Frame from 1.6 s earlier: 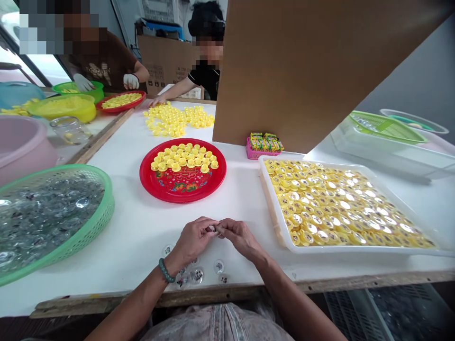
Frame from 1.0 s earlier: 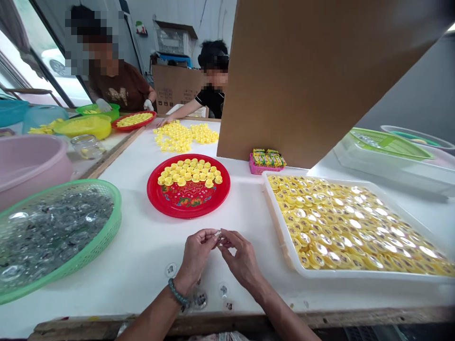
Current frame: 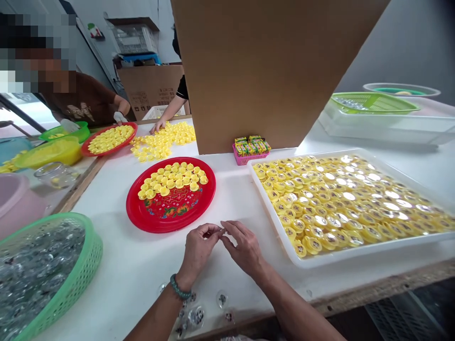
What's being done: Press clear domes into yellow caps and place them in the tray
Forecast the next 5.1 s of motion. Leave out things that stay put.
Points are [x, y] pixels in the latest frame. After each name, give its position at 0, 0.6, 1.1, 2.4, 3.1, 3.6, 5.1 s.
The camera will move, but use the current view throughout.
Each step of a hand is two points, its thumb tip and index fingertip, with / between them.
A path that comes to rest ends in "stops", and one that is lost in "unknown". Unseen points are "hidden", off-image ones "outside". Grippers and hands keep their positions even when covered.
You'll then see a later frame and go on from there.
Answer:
clear plastic dome: [221, 233] [229, 226] [226, 227] [210, 246] [209, 247] [212, 246] [237, 248]
yellow cap: [194, 187] [194, 187] hidden [213, 245] [214, 247] [216, 244] [229, 246]
small glue tube with white nozzle: hidden hidden hidden [203, 240] [203, 242] [204, 242] [215, 241]
left hand: [223, 230]/[223, 232] [209, 197]/[207, 196] [195, 192]/[196, 187] [205, 249]/[206, 238] [205, 248]/[209, 241] [204, 248]/[209, 241] [220, 242]/[212, 235]
right hand: [226, 235]/[219, 224] [228, 230]/[225, 222] [226, 232]/[223, 223] [214, 249]/[210, 248] [217, 249]/[213, 249] [216, 251]/[214, 246] [238, 253]/[237, 245]

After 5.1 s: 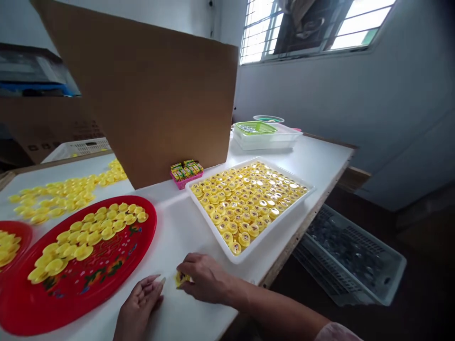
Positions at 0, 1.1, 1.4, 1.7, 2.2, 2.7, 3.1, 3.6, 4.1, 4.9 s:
clear plastic dome: hidden hidden hidden hidden hidden [148, 336] [141, 308] [144, 289] [153, 280] [147, 283]
small glue tube with white nozzle: [160, 283] [162, 282] [152, 293] [141, 306] [116, 330] [126, 321] [134, 314] [137, 291] hidden hidden
left hand: [164, 281]/[158, 277] [164, 284]/[158, 282] [160, 285]/[158, 283] [145, 301]/[144, 302] [122, 325]/[122, 324] outside/[148, 330] [135, 307]/[138, 302] [142, 286]/[143, 283] [148, 283]/[147, 284] [144, 288]/[143, 286]
right hand: [184, 282]/[182, 274] [232, 203]/[224, 194] [206, 245]/[197, 240] outside outside outside/[146, 337] [152, 315]/[144, 301] [150, 294]/[141, 284] [154, 283]/[149, 277] [154, 282]/[149, 278]

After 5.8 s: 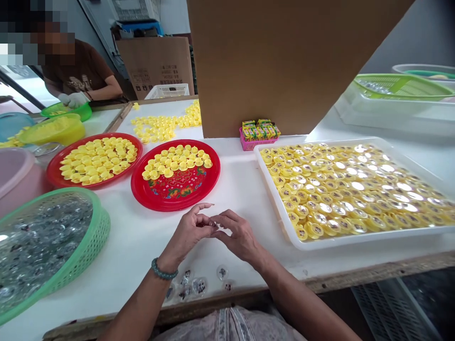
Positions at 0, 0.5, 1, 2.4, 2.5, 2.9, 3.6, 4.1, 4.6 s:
clear plastic dome: [215, 225] [217, 226] [216, 221] [215, 220] [213, 218] [213, 218] [217, 215] [219, 223] [218, 231]
yellow cap: hidden hidden hidden hidden hidden hidden [157, 175] [180, 197] [211, 233]
left hand: [217, 226]/[213, 205] [218, 226]/[214, 210] [214, 219]/[208, 208] [213, 223]/[214, 221] [213, 222]/[212, 219] [216, 218]/[218, 218] [160, 178]/[157, 175] [183, 200]/[183, 193] [210, 235]/[215, 223]
right hand: [212, 231]/[209, 221] [215, 230]/[214, 224] [217, 222]/[217, 218] [223, 224]/[225, 211] [220, 226]/[219, 213] [216, 222]/[212, 214] [217, 222]/[215, 213] [215, 232]/[215, 222] [221, 236]/[215, 228]

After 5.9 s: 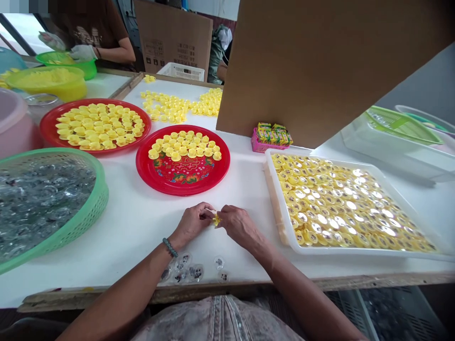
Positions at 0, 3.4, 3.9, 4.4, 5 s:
small glue tube with white nozzle: [211, 212] hidden hidden [197, 251] [207, 238]
right hand: [219, 222]/[220, 224] [357, 193]/[349, 183] unknown

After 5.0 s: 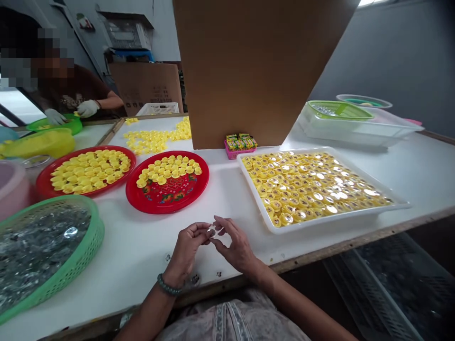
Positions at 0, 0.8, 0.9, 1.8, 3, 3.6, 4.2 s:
clear plastic dome: [212, 231] [207, 224] [204, 221] [210, 216] [206, 227] stops
yellow cap: [141, 183] [141, 183] [141, 183] [144, 178] [206, 230] stops
small glue tube with white nozzle: [196, 241] [203, 220] [201, 219] hidden hidden [200, 221] [200, 222]
left hand: [213, 230]/[212, 225] [200, 219]/[205, 220] [200, 221]/[201, 218] [146, 182]/[142, 180] [201, 232]/[206, 221] stops
right hand: [216, 238]/[215, 218] [217, 228]/[207, 224] [214, 231]/[203, 226] [207, 223]/[206, 215] [211, 229]/[208, 230] stops

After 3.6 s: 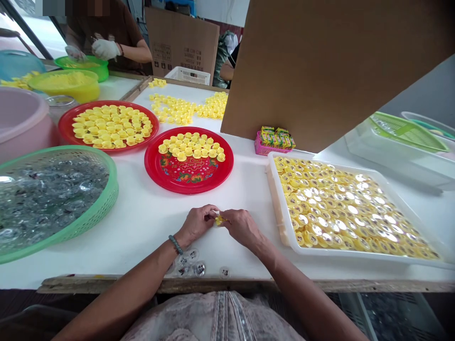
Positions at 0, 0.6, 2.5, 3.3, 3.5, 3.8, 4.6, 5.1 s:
clear plastic dome: hidden hidden hidden hidden [203, 270] [206, 262] [213, 242] [220, 230]
small glue tube with white nozzle: [215, 212] [215, 213] [223, 214] [218, 209] [202, 217] [199, 222] [207, 237] [217, 227]
left hand: [214, 220]/[221, 213] [216, 221]/[221, 213] [227, 215]/[219, 208] [220, 213]/[217, 209] [207, 221]/[205, 217] [201, 225]/[200, 222] [209, 247]/[213, 237] [219, 231]/[218, 225]
right hand: [225, 222]/[222, 223] [224, 223]/[223, 224] [328, 196]/[323, 191] [253, 240]/[244, 231] [218, 269]/[210, 262] [207, 267]/[201, 267] [215, 248]/[212, 239] [221, 237]/[222, 227]

